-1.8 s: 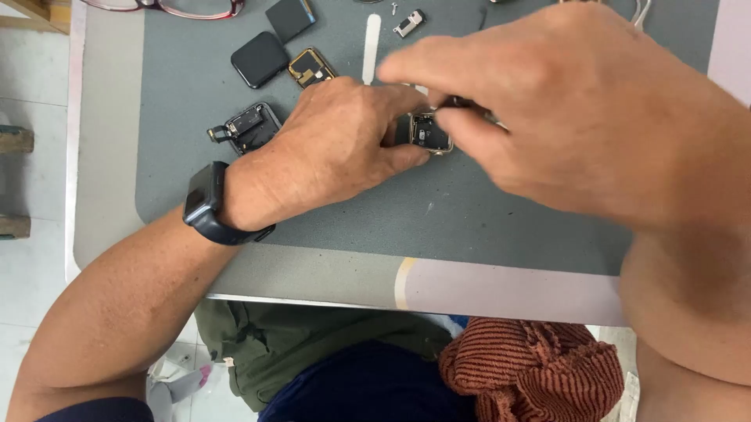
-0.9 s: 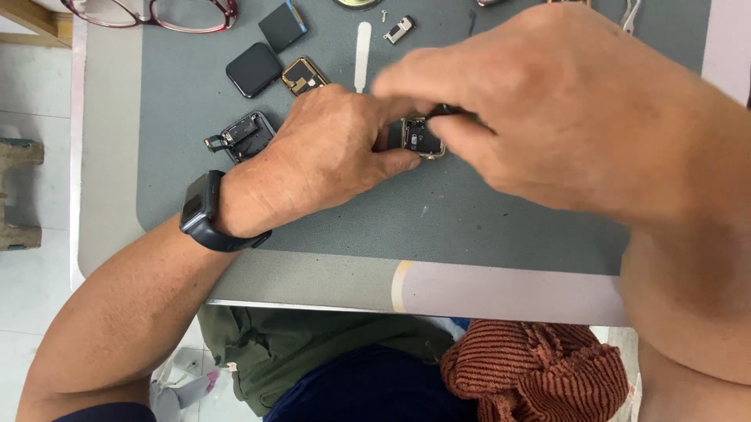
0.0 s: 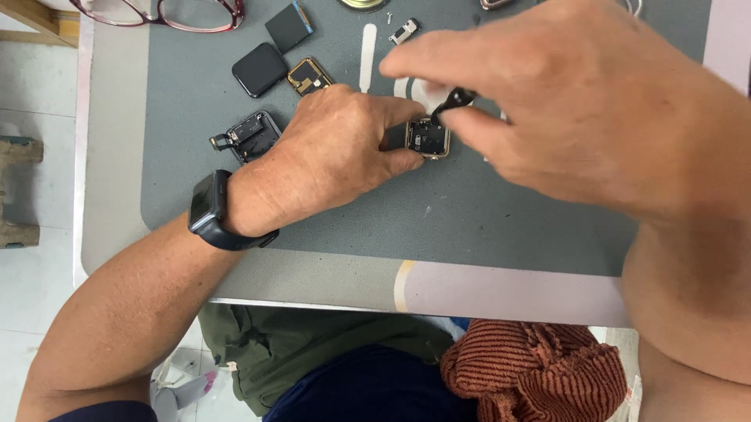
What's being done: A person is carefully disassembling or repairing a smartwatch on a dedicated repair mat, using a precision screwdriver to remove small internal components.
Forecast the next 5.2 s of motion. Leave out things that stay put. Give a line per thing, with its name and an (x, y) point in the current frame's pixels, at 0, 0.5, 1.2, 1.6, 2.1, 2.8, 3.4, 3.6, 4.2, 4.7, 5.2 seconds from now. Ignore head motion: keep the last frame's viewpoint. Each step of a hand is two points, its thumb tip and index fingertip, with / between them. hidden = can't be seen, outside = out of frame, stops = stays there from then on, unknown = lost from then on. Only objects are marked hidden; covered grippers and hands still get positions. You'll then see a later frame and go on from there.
black precision screwdriver: (462, 97) (467, 82) (460, 95) (462, 105) (470, 84) (457, 101) (474, 87) (477, 92) (471, 108) (465, 100) (473, 86)
right hand: (463, 100)/(411, 80) (448, 53)/(469, 89) (445, 88)/(415, 90) (456, 96)/(429, 106) (450, 61)/(445, 80) (448, 94)/(406, 91) (447, 77)/(437, 82) (447, 79)/(455, 102) (448, 98)/(403, 79) (464, 98)/(386, 77) (442, 72)/(434, 68)

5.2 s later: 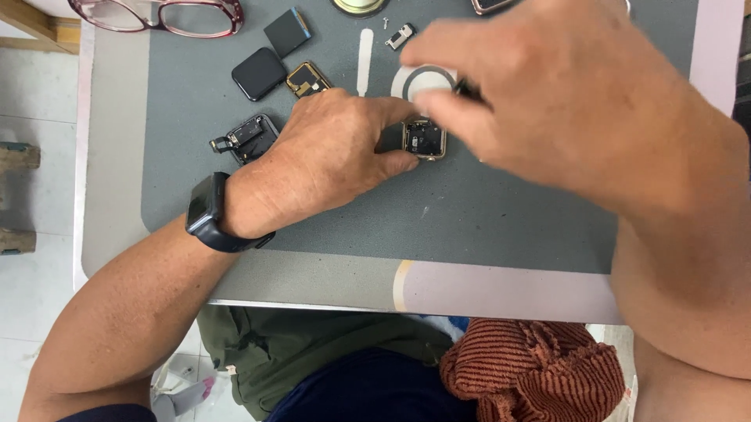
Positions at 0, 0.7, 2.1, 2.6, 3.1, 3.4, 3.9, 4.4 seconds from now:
black precision screwdriver: (467, 88) (477, 84) (454, 116) (468, 89) (462, 104) (457, 108) (464, 90) (467, 100)
left hand: (411, 162)/(420, 110) (411, 162)/(416, 116) (411, 162)/(434, 103) (412, 163)/(420, 112) (413, 161)/(418, 116) stops
right hand: (436, 74)/(429, 70) (446, 81)/(418, 65) (462, 114)/(400, 113) (442, 62)/(430, 59) (462, 103)/(393, 84) (455, 108)/(393, 95) (435, 66)/(427, 66) (450, 88)/(412, 75)

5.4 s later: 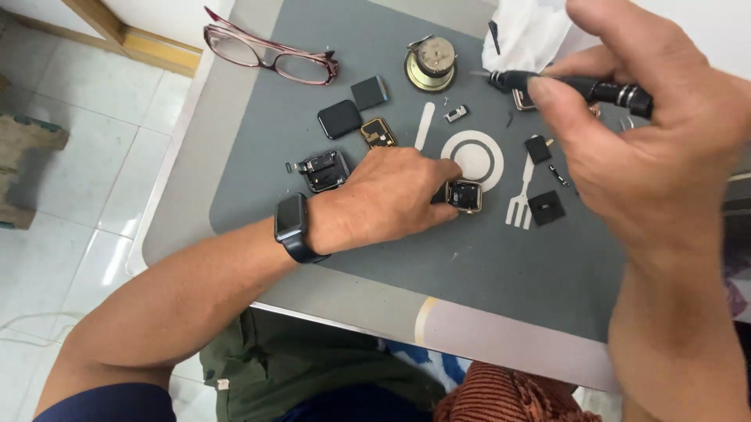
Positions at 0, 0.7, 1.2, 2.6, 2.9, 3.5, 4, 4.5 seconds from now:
black precision screwdriver: (568, 88) (502, 79) (524, 68) (509, 82) (546, 93) (556, 165) (555, 167) (565, 166)
left hand: (451, 210)/(439, 190) (449, 213)/(442, 182) (462, 223)/(449, 173) (464, 216)/(446, 175) (459, 164)/(442, 163) (475, 168)/(473, 143) (474, 153)/(482, 164) (463, 120)/(470, 155)
right hand: (551, 68)/(579, 4) (491, 71)/(505, 25) (521, 57)/(540, 3) (507, 73)/(514, 24) (540, 82)/(566, 27) (552, 160)/(598, 110) (553, 160)/(587, 109) (575, 157)/(613, 108)

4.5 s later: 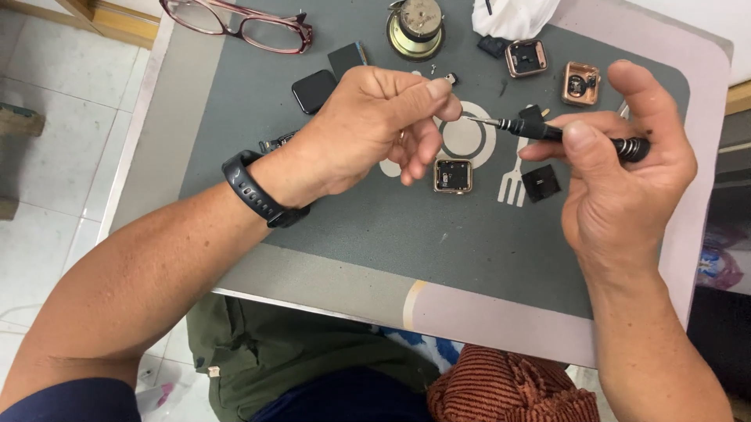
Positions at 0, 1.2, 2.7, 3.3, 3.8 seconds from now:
black precision screwdriver: (561, 135) (536, 149) (526, 156) (530, 149) (602, 132)
left hand: (447, 84)/(456, 124) (448, 81)/(454, 128) (445, 82)/(447, 128) (445, 82)/(454, 131) (449, 139)/(443, 134)
right hand: (571, 124)/(614, 68) (533, 143)/(585, 101) (515, 150)/(569, 118) (526, 139)/(572, 99) (596, 124)/(588, 116)

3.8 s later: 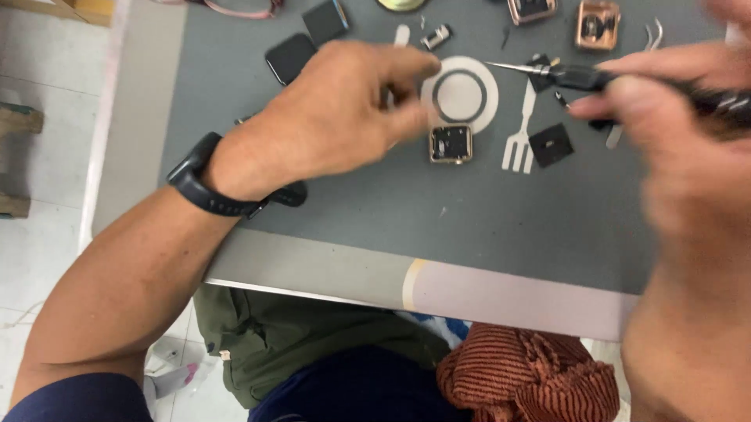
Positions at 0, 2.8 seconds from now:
left hand: (445, 107)/(438, 102) (438, 159)/(436, 123)

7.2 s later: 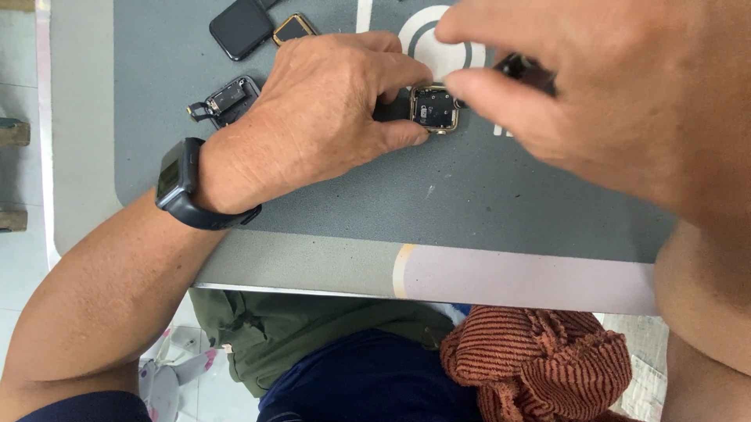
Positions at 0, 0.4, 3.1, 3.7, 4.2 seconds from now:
left hand: (422, 127)/(418, 102) (421, 132)/(419, 95) (417, 131)/(407, 98) (418, 133)/(393, 110) (419, 133)/(417, 96)

